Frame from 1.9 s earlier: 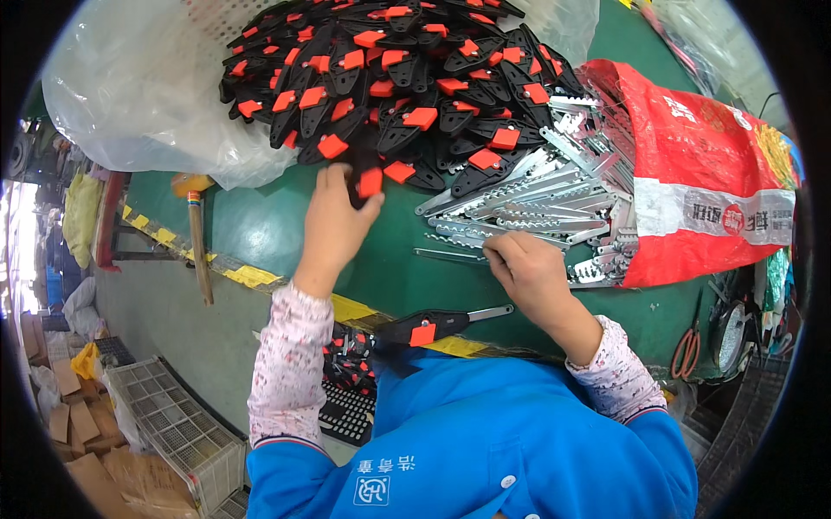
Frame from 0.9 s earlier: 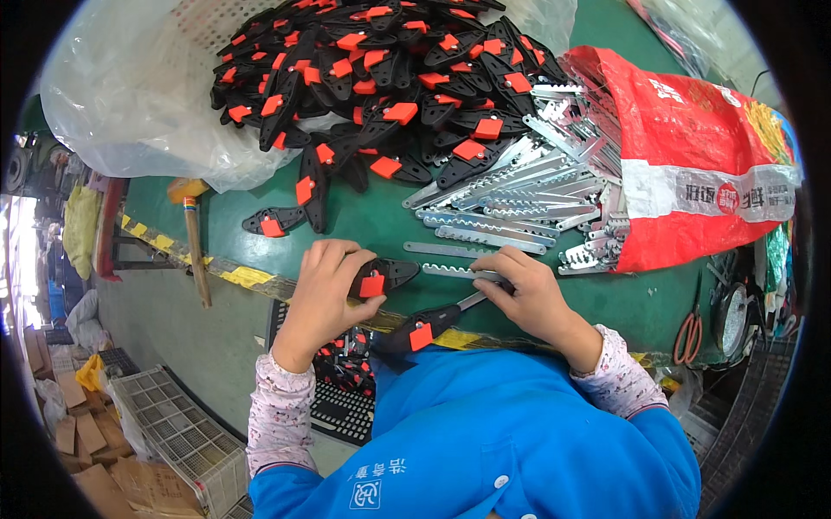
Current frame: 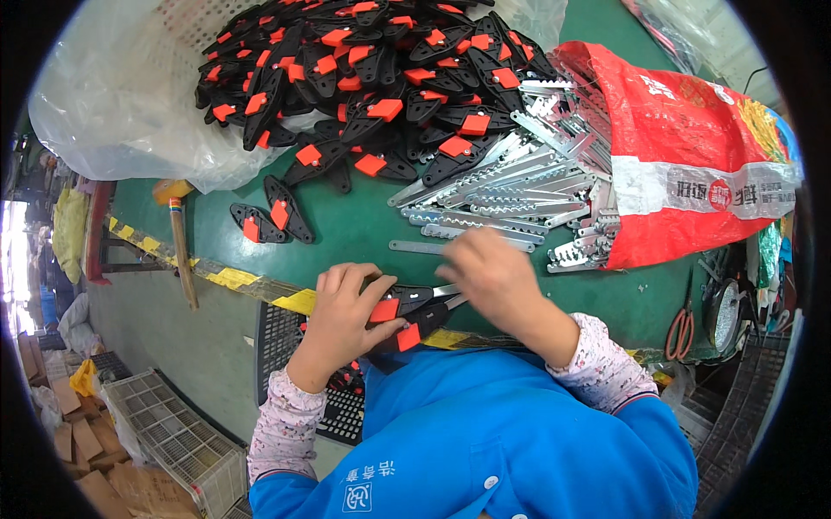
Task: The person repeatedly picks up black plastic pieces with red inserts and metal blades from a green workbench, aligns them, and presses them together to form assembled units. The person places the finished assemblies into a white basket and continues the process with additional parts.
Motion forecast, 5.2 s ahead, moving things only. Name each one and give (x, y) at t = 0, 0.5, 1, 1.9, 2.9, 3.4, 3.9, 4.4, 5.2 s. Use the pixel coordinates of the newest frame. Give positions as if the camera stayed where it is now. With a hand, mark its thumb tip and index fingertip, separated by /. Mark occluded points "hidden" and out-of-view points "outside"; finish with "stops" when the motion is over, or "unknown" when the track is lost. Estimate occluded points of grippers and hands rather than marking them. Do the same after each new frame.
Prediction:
black plastic piece with red insert: (287, 210) (289, 214) (358, 260) (385, 283) (367, 291) (367, 291) hidden hidden hidden
black plastic piece with red insert: (257, 224) (257, 224) (257, 224) (257, 224) (259, 230) (345, 252) (371, 262) (376, 267) (368, 287)
notched metal blade: (428, 248) (428, 248) (438, 248) (445, 262) (420, 270) stops
notched metal blade: hidden hidden hidden (429, 247) (422, 239) (413, 231) (473, 213) (477, 227) (411, 295)
left hand: (395, 322)/(393, 277) (275, 210)/(265, 188) (345, 266)/(341, 247) (384, 304)/(380, 252) (257, 217)/(231, 241) (356, 263)/(338, 219) (379, 283)/(368, 234) (382, 292)/(377, 236) (378, 293)/(376, 261)
right hand: (445, 276)/(450, 255) (464, 250)/(462, 243) (455, 262)/(455, 247) (466, 262)/(480, 251) (439, 262)/(436, 242) (431, 237)/(425, 229) (494, 195)/(488, 184) (486, 215)/(479, 210) (449, 183)/(435, 160)

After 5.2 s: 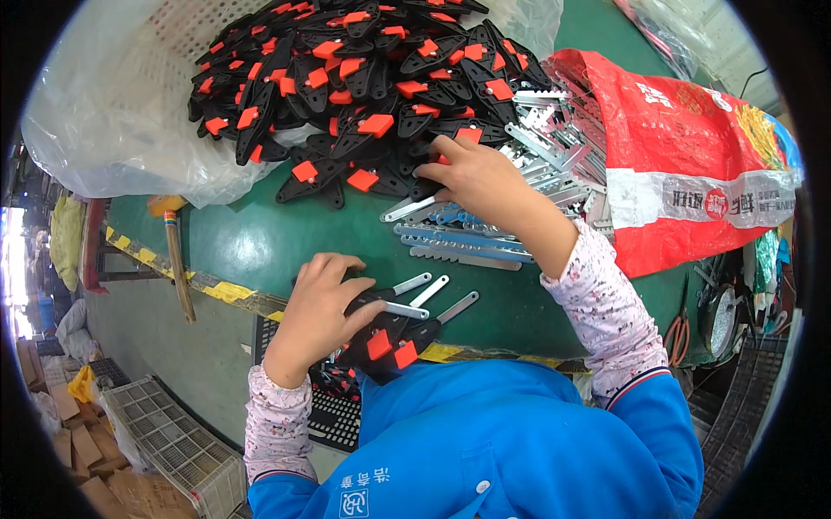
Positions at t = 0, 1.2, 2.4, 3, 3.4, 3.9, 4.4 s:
black plastic piece with red insert: (443, 165) (361, 276) hidden hidden hidden hidden hidden
black plastic piece with red insert: (310, 176) (310, 176) (310, 176) (360, 262) (392, 288) (418, 304) (395, 334)
notched metal blade: (465, 257) (444, 261) hidden hidden hidden hidden hidden
notched metal blade: hidden hidden (448, 259) (443, 257) (449, 283) (472, 287) (461, 313)
left hand: (372, 308)/(370, 277) (362, 299)/(368, 243) (315, 307)/(291, 271) (357, 272)/(345, 256) (388, 295)/(387, 269) (412, 326)/(417, 282) (321, 183)/(301, 168)
right hand: (442, 196)/(427, 173) (474, 257)/(471, 249) (471, 276)/(470, 271) (466, 267)/(465, 258) (458, 288)/(464, 277) (463, 296)/(466, 270) (460, 227)/(460, 214)

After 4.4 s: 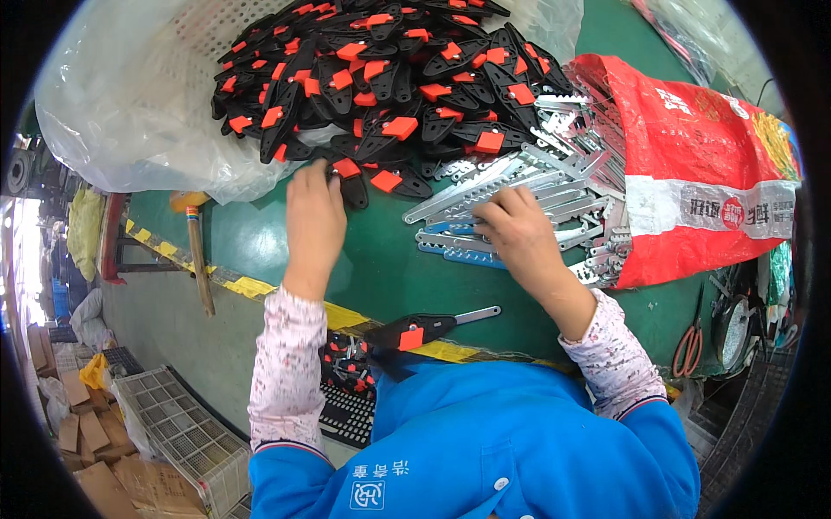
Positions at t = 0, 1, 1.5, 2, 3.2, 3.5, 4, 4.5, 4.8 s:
black plastic piece with red insert: (345, 175) (400, 282) (403, 284) (425, 298) (393, 314) stops
black plastic piece with red insert: (392, 182) (392, 182) (392, 182) (392, 182) (406, 183) (402, 223) (410, 267) (438, 282) (436, 289)
notched metal blade: (461, 241) (467, 262) (479, 266) (482, 290) (467, 296) stops
notched metal blade: hidden hidden hidden hidden (477, 259) (482, 259) (468, 263) (491, 282) (478, 283)
left hand: (344, 183)/(324, 167) (399, 301)/(397, 253) (406, 299)/(404, 253) (419, 320)/(425, 272) (381, 198)/(407, 168) (382, 243)/(403, 196) (387, 293)/(415, 243) (422, 310)/(437, 257) (425, 313)/(437, 265)
right hand: (480, 230)/(481, 216) (472, 264)/(474, 254) (485, 264)/(486, 253) (481, 305)/(497, 291) (507, 245)/(503, 239) (501, 255)/(505, 239) (488, 277)/(490, 264) (482, 289)/(485, 252) (455, 309)/(452, 278)

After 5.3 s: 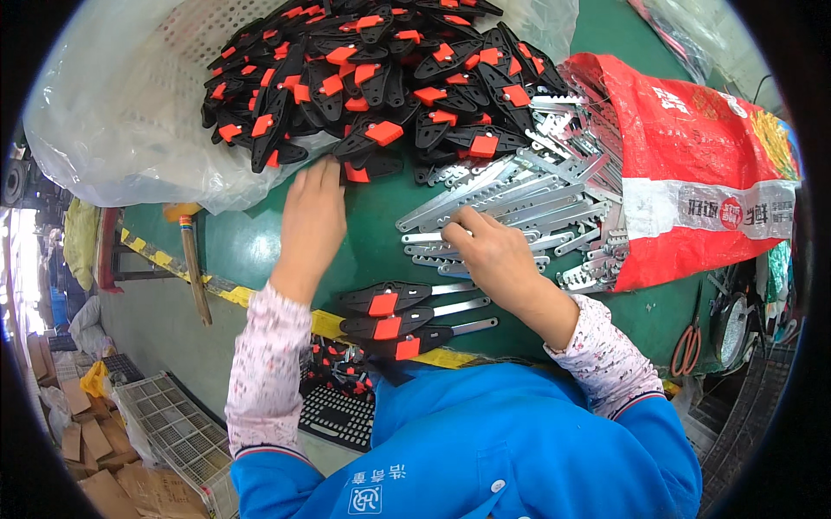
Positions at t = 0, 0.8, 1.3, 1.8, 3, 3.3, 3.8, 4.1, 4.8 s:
black plastic piece with red insert: (361, 167) (383, 239) (387, 275) (424, 289) hidden hidden hidden hidden hidden
notched metal blade: (441, 237) (513, 254) (498, 260) (498, 274) (405, 347) hidden hidden hidden hidden
notched metal blade: hidden hidden hidden hidden hidden hidden hidden (406, 135) (491, 258)
left hand: (342, 189)/(333, 169) (371, 254)/(387, 213) (383, 279)/(380, 257) (425, 315)/(434, 261) (355, 367)/(359, 333) (373, 262)/(360, 211) (425, 154)/(407, 113) (385, 239)/(373, 211) (471, 314)/(424, 245)
right hand: (459, 249)/(448, 235) (516, 253)/(521, 246) (518, 247)/(513, 245) (482, 280)/(481, 273) (514, 276)/(508, 244) (470, 238)/(470, 230) (489, 85)/(512, 76) (408, 154)/(418, 129) (462, 252)/(461, 257)

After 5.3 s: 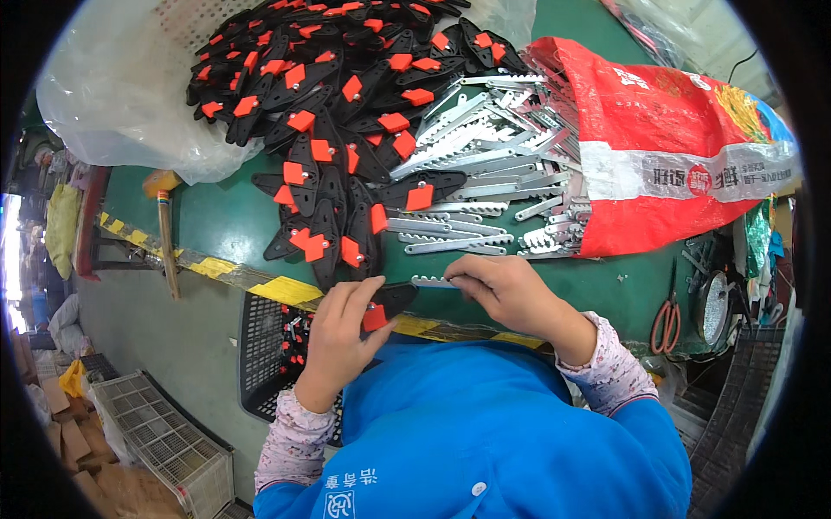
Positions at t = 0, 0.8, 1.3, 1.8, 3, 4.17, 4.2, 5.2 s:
black plastic piece with red insert: (380, 309) (414, 324) (410, 333) stops
black plastic piece with red insert: (358, 249) (358, 249) (362, 250) (406, 270) (406, 307) (415, 306) stops
black plastic piece with red insert: (322, 245) (322, 245) (322, 245) (322, 245) (322, 245) (368, 291) (373, 293) (395, 293)
black plastic piece with red insert: (371, 218) (371, 218) (371, 218) (371, 218) (371, 218) (371, 218) (371, 218) (353, 260)
notched metal blade: (448, 282) (469, 307) (467, 296) stops
notched metal blade: (454, 243) (448, 245) (486, 245) (510, 247) (469, 289) stops
notched metal blade: hidden hidden (444, 247) (444, 247) (443, 245) (446, 267) (445, 271) (446, 282)
left hand: (389, 324)/(379, 278) (422, 339)/(413, 301) (358, 276)/(349, 263) (390, 290)/(407, 241) (395, 296)/(381, 271) (373, 308)/(369, 260) (374, 309)/(373, 262) (372, 285)/(381, 241)
right hand: (459, 283)/(451, 275) (458, 262)/(457, 242) (485, 249)/(489, 237) (532, 234)/(518, 230) (472, 260)/(473, 252) (472, 266)/(472, 257) (469, 270)/(469, 261) (409, 267)/(398, 273)

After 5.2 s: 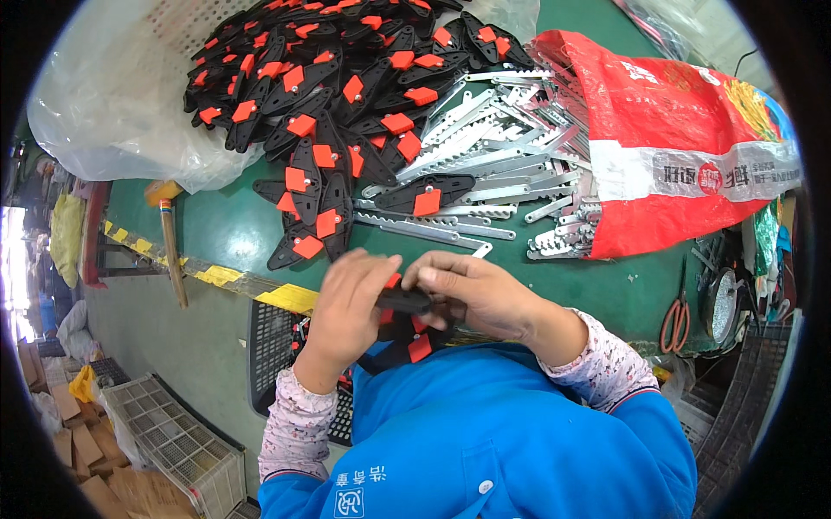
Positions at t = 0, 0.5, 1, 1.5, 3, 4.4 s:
black plastic piece with red insert: (401, 298) (383, 307) (383, 307) (383, 307) hidden hidden
black plastic piece with red insert: (358, 267) (350, 285) (350, 283) (356, 283) hidden hidden
black plastic piece with red insert: (426, 196) (426, 196) (426, 196) (426, 196) (411, 219) (341, 297)
notched metal blade: (428, 234) (423, 237) (433, 251) (445, 243) hidden hidden
left hand: (378, 290)/(386, 248) (359, 300)/(341, 253) (360, 302)/(347, 252) (367, 304)/(354, 252) (330, 362)/(312, 328) (359, 317)/(333, 271)
right hand: (415, 273)/(404, 279) (450, 240)/(444, 228) (479, 236)/(468, 234) (496, 226)/(485, 225) (434, 236)/(423, 203) (452, 264)/(445, 258)

